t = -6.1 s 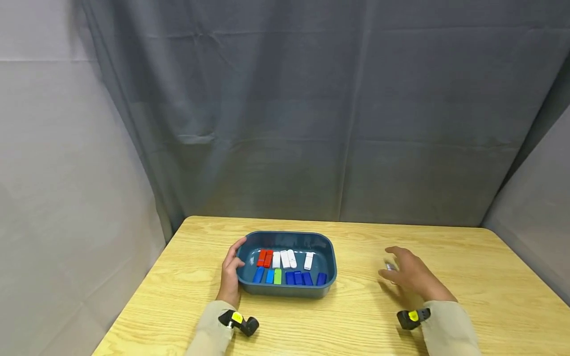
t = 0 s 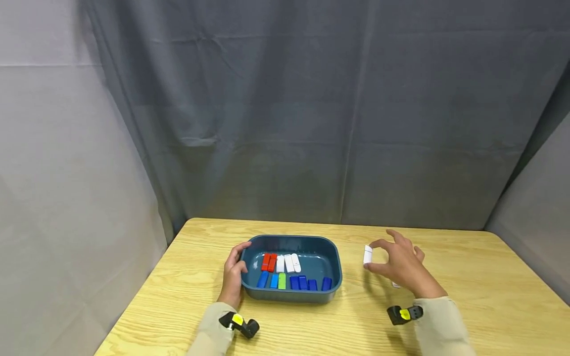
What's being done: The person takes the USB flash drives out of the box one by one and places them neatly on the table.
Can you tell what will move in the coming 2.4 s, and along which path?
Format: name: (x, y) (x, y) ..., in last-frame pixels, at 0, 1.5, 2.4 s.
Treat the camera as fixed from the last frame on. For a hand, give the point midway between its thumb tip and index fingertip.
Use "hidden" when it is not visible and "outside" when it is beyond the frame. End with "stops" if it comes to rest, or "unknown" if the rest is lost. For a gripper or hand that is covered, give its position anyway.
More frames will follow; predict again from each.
white USB flash drive: (368, 255) (382, 271) (382, 271)
right hand: (373, 255) (387, 268) (387, 269)

